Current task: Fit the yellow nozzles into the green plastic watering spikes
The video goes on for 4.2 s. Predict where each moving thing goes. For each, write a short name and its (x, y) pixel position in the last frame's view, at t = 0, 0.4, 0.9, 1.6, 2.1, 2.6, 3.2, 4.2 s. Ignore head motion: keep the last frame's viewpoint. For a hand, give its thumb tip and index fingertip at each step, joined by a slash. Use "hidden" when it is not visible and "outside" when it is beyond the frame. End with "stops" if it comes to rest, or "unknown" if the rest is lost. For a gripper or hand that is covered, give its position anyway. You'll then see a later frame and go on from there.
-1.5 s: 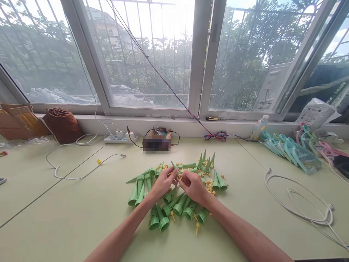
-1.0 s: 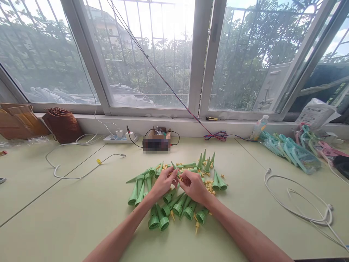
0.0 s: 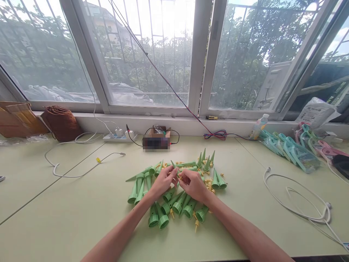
left hand: (180, 168)/(178, 176) (179, 167)/(177, 174) (179, 169)/(175, 173) (175, 169)/(176, 170) (171, 167)/(173, 168) (172, 168)/(172, 171) (167, 172)/(172, 170) (168, 170)/(171, 171)
right hand: (180, 179)/(183, 183) (179, 178)/(178, 179) (187, 167)/(186, 169) (187, 167)/(192, 178) (186, 168)/(188, 175) (185, 169)/(191, 177) (183, 170)/(190, 178) (185, 170)/(188, 178)

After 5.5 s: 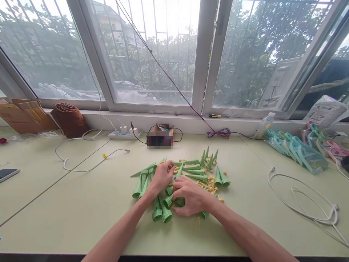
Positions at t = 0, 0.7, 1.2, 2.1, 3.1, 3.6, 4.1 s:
small yellow nozzle: hidden hidden (174, 190) (184, 168) stops
left hand: (174, 167)/(176, 169) (175, 167)/(176, 169) (175, 167)/(176, 170) (185, 176)/(186, 174) (181, 168)/(183, 172) stops
right hand: (174, 208)/(176, 207) (174, 206)/(176, 206) (174, 191)/(176, 194) (187, 167)/(185, 169) (191, 164)/(190, 170) (188, 166)/(193, 176) (188, 166)/(185, 160)

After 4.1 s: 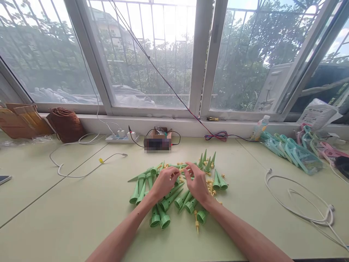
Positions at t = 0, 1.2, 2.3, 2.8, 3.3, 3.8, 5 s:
green plastic watering spike: (178, 176) (178, 176) (177, 176) (176, 173) (173, 170) stops
left hand: (179, 173)/(181, 177) (179, 175)/(180, 176) (175, 176)/(182, 179) (177, 173)/(180, 175) (175, 169)/(178, 171) stops

